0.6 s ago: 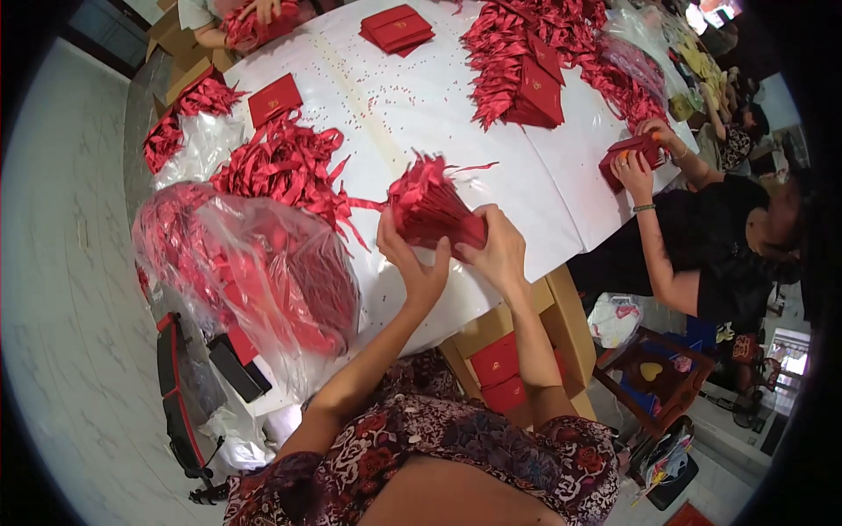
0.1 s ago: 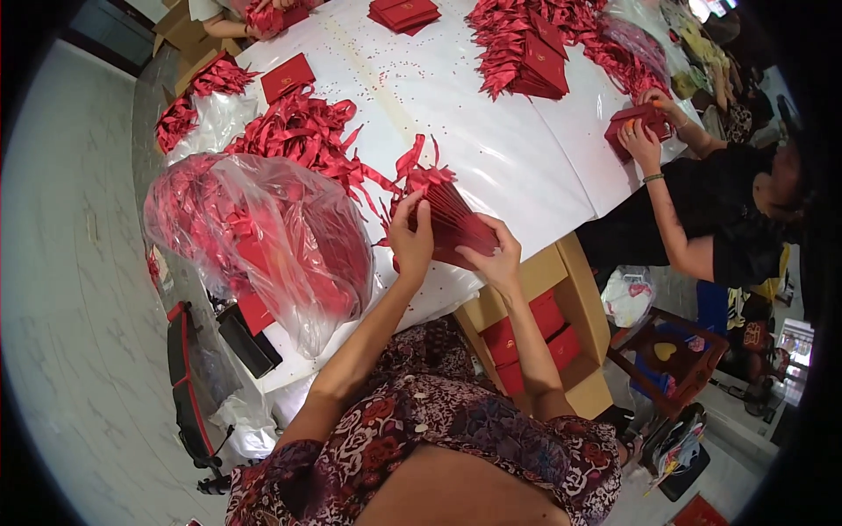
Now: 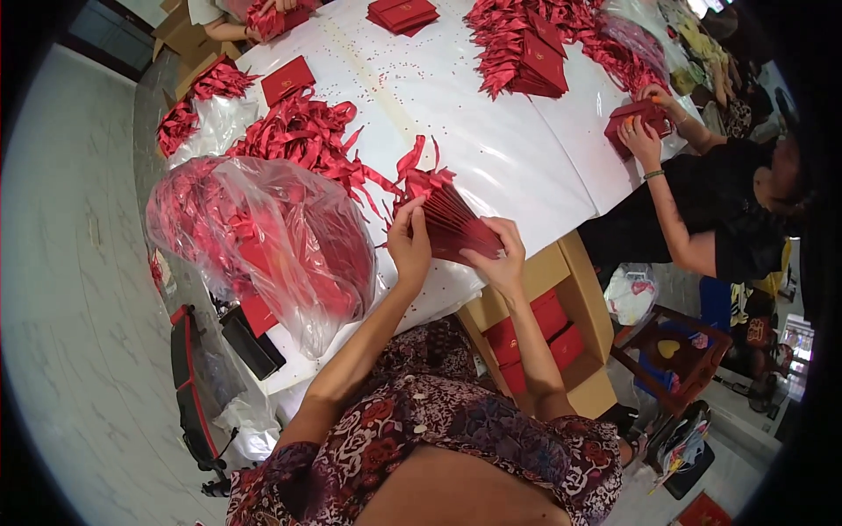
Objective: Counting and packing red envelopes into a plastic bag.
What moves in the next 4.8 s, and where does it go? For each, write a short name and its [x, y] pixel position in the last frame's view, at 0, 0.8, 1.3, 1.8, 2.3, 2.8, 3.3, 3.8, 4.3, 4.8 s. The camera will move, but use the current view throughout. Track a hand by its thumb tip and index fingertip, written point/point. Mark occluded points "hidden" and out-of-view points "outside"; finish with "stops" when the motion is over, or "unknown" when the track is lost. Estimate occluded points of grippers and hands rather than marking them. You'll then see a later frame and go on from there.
stack of red envelopes with ribbons: [447, 221] [452, 233] [459, 236] stops
left hand: [420, 208]/[423, 197] [428, 224]/[422, 220] [411, 212]/[404, 199] [449, 242]/[447, 233] [456, 241]/[460, 233] [451, 270]/[431, 244] [439, 250]/[430, 225] [453, 260]/[460, 237] [451, 269]/[462, 235] [461, 268]/[463, 233]
right hand: [464, 252]/[482, 219] [468, 254]/[487, 233] stops

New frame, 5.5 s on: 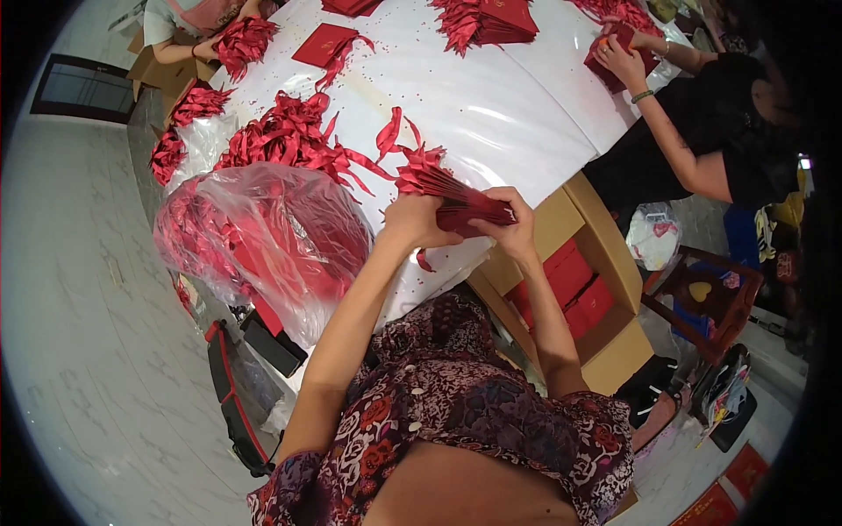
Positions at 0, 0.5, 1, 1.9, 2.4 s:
left hand: [454, 243]/[438, 215] [433, 248]/[410, 232] [448, 202]/[411, 160] [410, 180]/[426, 163] [426, 184]/[416, 164]
right hand: [473, 220]/[487, 197] [472, 220]/[487, 197] [468, 217]/[487, 190] [456, 225]/[485, 184] [460, 224]/[482, 187]

